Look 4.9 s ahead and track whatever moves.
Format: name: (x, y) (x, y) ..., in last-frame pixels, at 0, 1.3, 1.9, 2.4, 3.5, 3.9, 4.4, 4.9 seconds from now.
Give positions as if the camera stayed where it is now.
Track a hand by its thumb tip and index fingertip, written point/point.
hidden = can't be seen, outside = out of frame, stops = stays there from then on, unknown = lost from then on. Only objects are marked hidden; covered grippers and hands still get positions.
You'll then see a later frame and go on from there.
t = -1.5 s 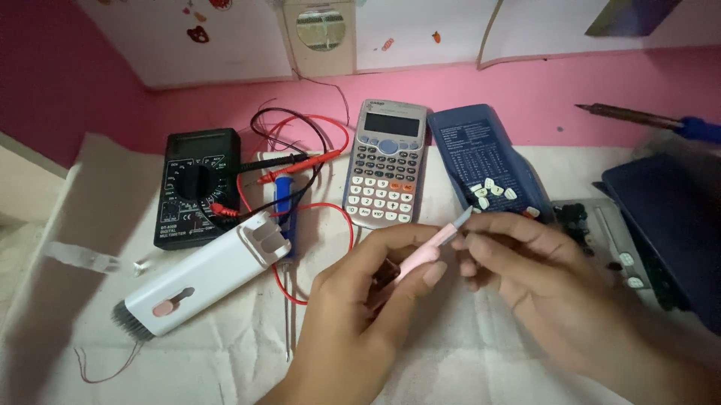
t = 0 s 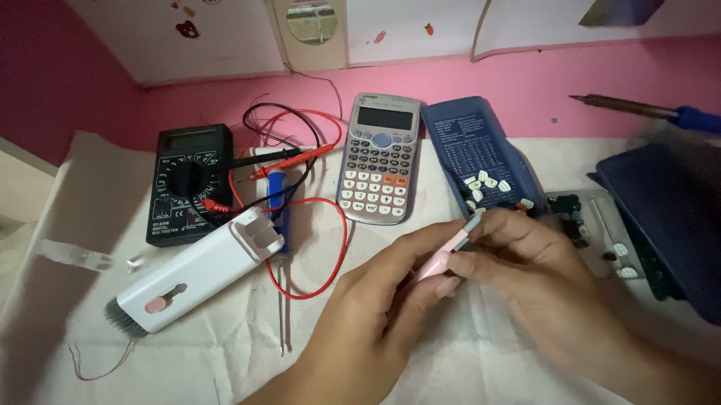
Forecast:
pink cleaning pen with grey tip: (439, 259) (438, 262) (376, 216) (384, 221) (397, 224) (399, 228) (422, 247) (432, 254)
small white calculator key: (456, 250) (469, 239) hidden hidden hidden hidden hidden hidden
small white calculator key: hidden hidden hidden hidden hidden hidden (461, 226) (461, 241)
left hand: (448, 281)/(461, 227) (452, 290)/(455, 230) (392, 229)/(383, 184) (400, 226)/(393, 194) (413, 233)/(406, 195) (413, 243)/(406, 201) (439, 262)/(438, 212) (449, 272)/(451, 225)
right hand: (456, 261)/(456, 244) (486, 253)/(487, 240) (556, 192)/(544, 180) (590, 226)/(562, 213) (596, 218)/(600, 235) (507, 228)/(483, 225) (472, 243)/(456, 214) (466, 254)/(464, 235)

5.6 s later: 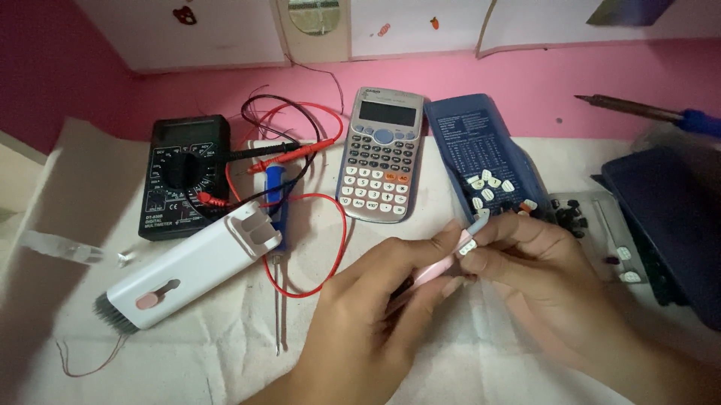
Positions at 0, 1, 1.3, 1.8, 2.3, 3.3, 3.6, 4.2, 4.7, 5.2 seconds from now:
pink cleaning pen with grey tip: (436, 269) (436, 268) (439, 274) (439, 272) (435, 266) (436, 271) (433, 271) (432, 275) (431, 270) (420, 256)
small white calculator key: (466, 247) (467, 245) (470, 247) (468, 249) (465, 244) (468, 244) (465, 247) (463, 250) (462, 246) (466, 233)
left hand: (448, 285)/(455, 235) (455, 285)/(456, 246) (460, 287)/(457, 266) (458, 287)/(461, 263) (448, 276)/(459, 257) (458, 283)/(455, 269) (454, 285)/(456, 270) (454, 290)/(458, 256) (452, 284)/(453, 255) (438, 270)/(441, 224)
right hand: (473, 262)/(475, 245) (471, 259)/(476, 244) (474, 261)/(479, 245) (473, 261)/(478, 244) (471, 256)/(474, 242) (471, 259)/(476, 242) (470, 260)/(473, 246) (465, 261)/(474, 249) (465, 259)/(469, 244) (480, 236)/(458, 228)

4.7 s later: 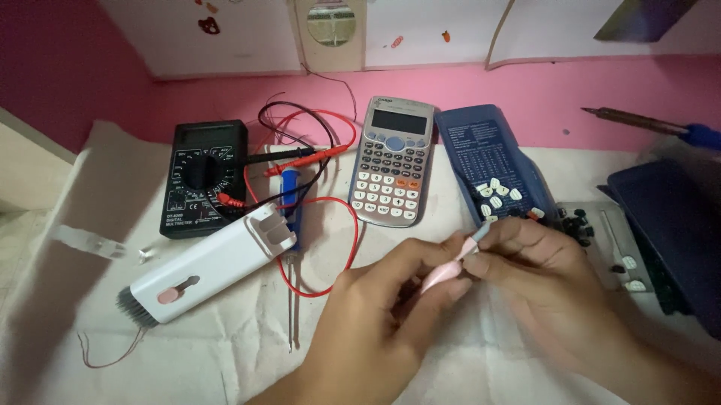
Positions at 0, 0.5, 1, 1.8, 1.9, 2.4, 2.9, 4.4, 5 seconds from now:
pink cleaning pen with grey tip: (443, 272) (433, 258) (447, 268) (443, 268) (439, 266) (439, 270) (444, 272) (427, 266) (415, 251)
left hand: (463, 286)/(464, 259) (450, 272)/(453, 228) (468, 285)/(472, 232) (463, 280)/(466, 238) (457, 278)/(460, 244) (461, 283)/(463, 235) (465, 287)/(462, 253) (445, 279)/(445, 249) (434, 263)/(431, 223)
right hand: (474, 264)/(478, 250) (489, 242)/(467, 234) (480, 261)/(471, 233) (477, 259)/(475, 238) (473, 261)/(469, 238) (471, 262)/(468, 226) (475, 257)/(477, 219) (467, 263)/(457, 228) (475, 255)/(462, 231)

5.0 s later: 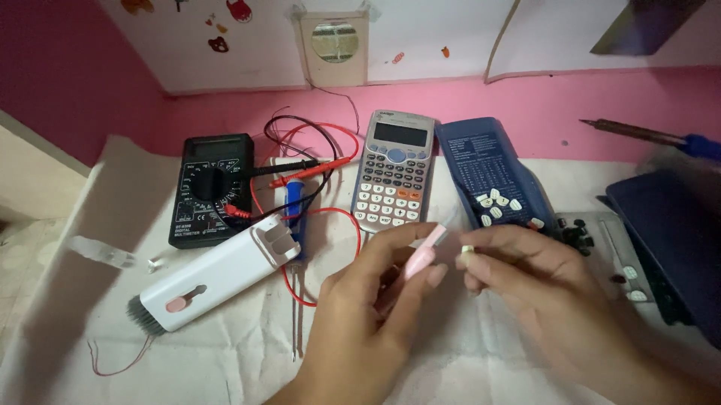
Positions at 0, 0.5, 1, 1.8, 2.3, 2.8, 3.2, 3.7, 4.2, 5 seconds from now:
pink cleaning pen with grey tip: (418, 262) (440, 278) (437, 279) (436, 283) (442, 285) (410, 259) (404, 253) (412, 250) (415, 254) (417, 254)
small white calculator key: (467, 250) (464, 258) (468, 259) (471, 262) (472, 266) (508, 198) hidden hidden hidden hidden
left hand: (437, 274)/(434, 234) (458, 294)/(457, 259) (455, 295)/(453, 256) (457, 295)/(458, 262) (462, 302)/(459, 277) (430, 271)/(434, 241) (424, 265)/(424, 226) (433, 262)/(429, 224) (435, 263)/(433, 227) (437, 266)/(432, 228)
right hand: (478, 266)/(465, 242) (473, 272)/(470, 252) (477, 273)/(478, 254) (480, 273)/(482, 257) (477, 275)/(483, 262) (513, 210)/(516, 196) (573, 192)/(573, 183) (583, 244)/(580, 234) (595, 228)/(578, 235) (591, 296)/(581, 295)

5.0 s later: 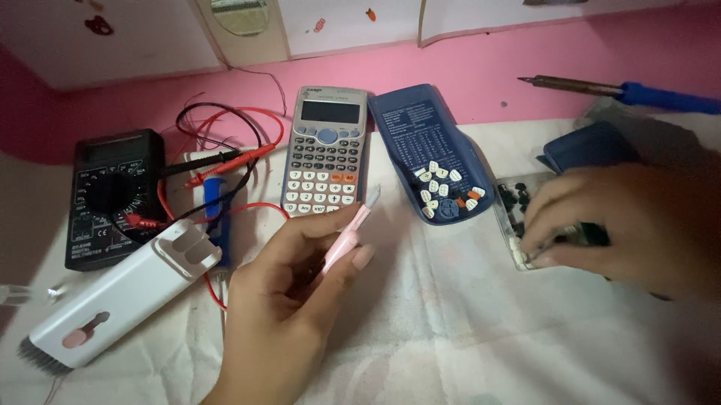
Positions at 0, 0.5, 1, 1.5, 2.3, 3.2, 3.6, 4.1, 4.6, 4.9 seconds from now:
pink cleaning pen with grey tip: (341, 246) (341, 244) (342, 245) (341, 247) (336, 261) (345, 272) (341, 272) (347, 269) stops
small white calculator key: hidden hidden (525, 242) (466, 209) (402, 220) (401, 244) stops
left hand: (362, 257)/(357, 215) (363, 255)/(357, 212) (363, 255)/(356, 215) (363, 257)/(360, 216) (355, 269)/(363, 217) (368, 278)/(373, 232) (369, 277)/(372, 224) (370, 277)/(371, 221) (374, 279)/(376, 223) (376, 280)/(375, 222)
right hand: (535, 261)/(527, 260) (518, 264)/(521, 260) (534, 248)/(532, 250) (472, 234)/(453, 209) (407, 238)/(401, 209) (400, 258)/(421, 233) (403, 247)/(409, 204) (407, 249)/(419, 210) (403, 251)/(409, 213) (398, 250)/(405, 209)

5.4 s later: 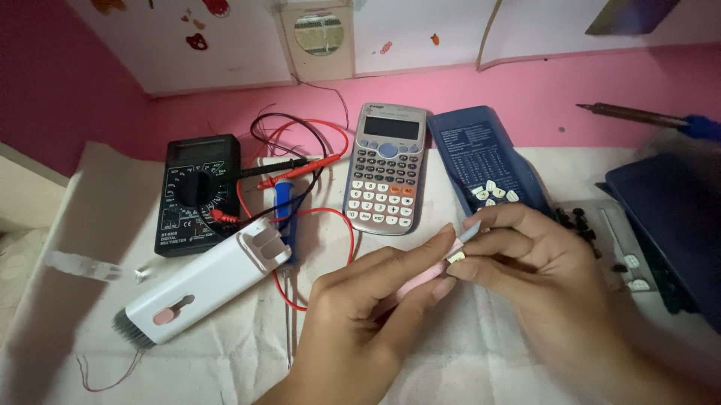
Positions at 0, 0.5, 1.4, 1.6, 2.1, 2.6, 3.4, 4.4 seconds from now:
pink cleaning pen with grey tip: (421, 278) (422, 277) (412, 264) (421, 268) (426, 275) (428, 281) (422, 275) (420, 265)
small white calculator key: (455, 256) (454, 258) (472, 231) (473, 234) (468, 246) (468, 250) (461, 246) (454, 240)
left hand: (446, 288)/(450, 232) (443, 288)/(448, 232) (441, 275)/(437, 223) (447, 281)/(447, 225) (444, 286)/(448, 232) (454, 290)/(456, 235) (445, 284)/(451, 232) (442, 277)/(446, 229)
right hand: (458, 262)/(466, 230) (455, 266)/(468, 232) (482, 243)/(470, 220) (485, 245)/(471, 225) (473, 260)/(472, 239) (468, 263)/(461, 227) (461, 256)/(466, 195) (460, 253)/(444, 256)

